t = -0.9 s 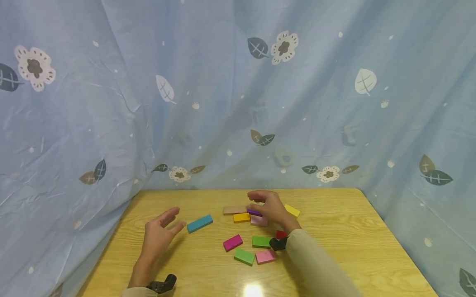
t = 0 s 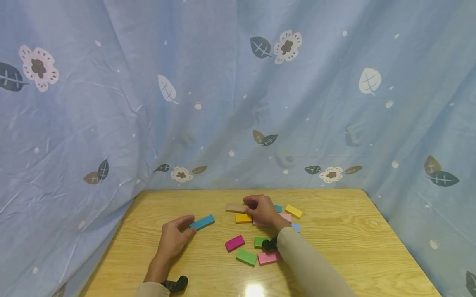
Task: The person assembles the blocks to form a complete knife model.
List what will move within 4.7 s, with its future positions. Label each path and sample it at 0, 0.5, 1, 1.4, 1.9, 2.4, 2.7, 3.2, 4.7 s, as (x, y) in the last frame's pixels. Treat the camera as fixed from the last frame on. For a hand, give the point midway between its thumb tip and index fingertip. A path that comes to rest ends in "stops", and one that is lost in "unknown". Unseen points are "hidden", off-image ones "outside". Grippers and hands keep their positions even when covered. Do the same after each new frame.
long teal-blue block: (202, 223) (201, 223) (208, 226) (216, 227) (219, 228) stops
long natural wood block: (237, 208) (239, 207) (240, 231) (243, 227) stops
left hand: (195, 224) (193, 226) (200, 226) (210, 227) (212, 228) (212, 228) (212, 228) (212, 228) (211, 232)
right hand: (245, 207) (246, 205) (249, 229) (252, 228) (254, 227) (252, 228) (252, 228) (252, 228) (269, 217)

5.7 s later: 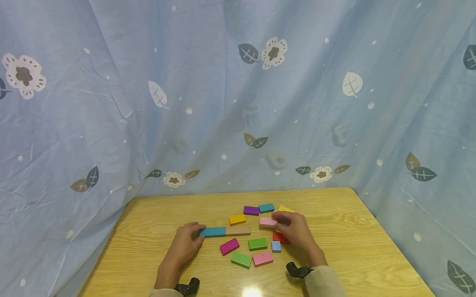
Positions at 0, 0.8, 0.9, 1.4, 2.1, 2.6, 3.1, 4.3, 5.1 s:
pale pink block: (269, 223) (259, 230) stops
red block: (280, 238) hidden hidden hidden (282, 237) (282, 233) (277, 228) stops
right hand: (274, 223) (264, 229) (264, 229) (264, 229) (291, 237) (288, 232) (283, 228) (280, 228) (262, 244)

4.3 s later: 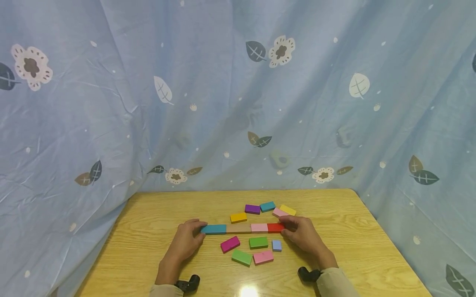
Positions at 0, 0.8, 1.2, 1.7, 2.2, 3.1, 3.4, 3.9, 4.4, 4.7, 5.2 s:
green block: (258, 243) (258, 243) (264, 239) (293, 235) (298, 229) (292, 228) stops
right hand: (281, 228) (263, 243) (271, 238) (300, 232) (304, 228) (299, 227) (299, 226) (270, 232) (237, 240) (233, 242) (237, 242)

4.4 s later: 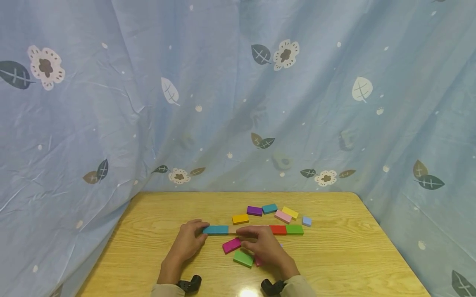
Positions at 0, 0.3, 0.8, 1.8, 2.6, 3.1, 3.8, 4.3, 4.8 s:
magenta block: (232, 245) (232, 245) (233, 245) (271, 234) (265, 237) stops
right hand: (239, 240) (235, 242) (239, 242) (278, 235) (271, 236) (270, 239) (266, 241) stops

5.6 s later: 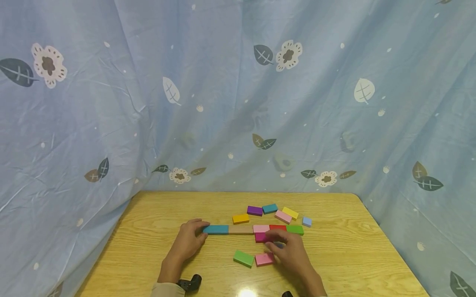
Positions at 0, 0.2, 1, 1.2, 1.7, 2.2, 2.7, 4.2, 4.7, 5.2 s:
light green block: (244, 258) (244, 258) (244, 258) (244, 258) (243, 250) (245, 237) stops
right hand: (266, 242) (264, 246) (249, 262) (248, 263) (249, 251) (251, 237) (251, 238) (251, 239) (265, 249) (279, 252)

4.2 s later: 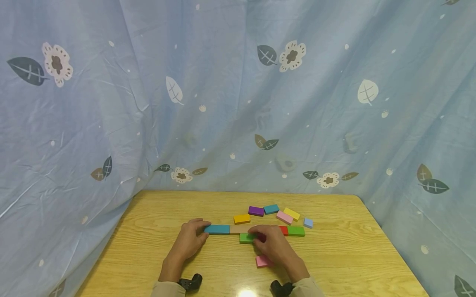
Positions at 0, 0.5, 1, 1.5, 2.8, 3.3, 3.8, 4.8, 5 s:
bright pink block: (263, 262) (263, 262) (263, 262) (266, 261) (257, 246) (252, 246) (251, 249) stops
right hand: (252, 239) (266, 250) (280, 253) (273, 258) (262, 246) (259, 246) (256, 249) (254, 254) (252, 253)

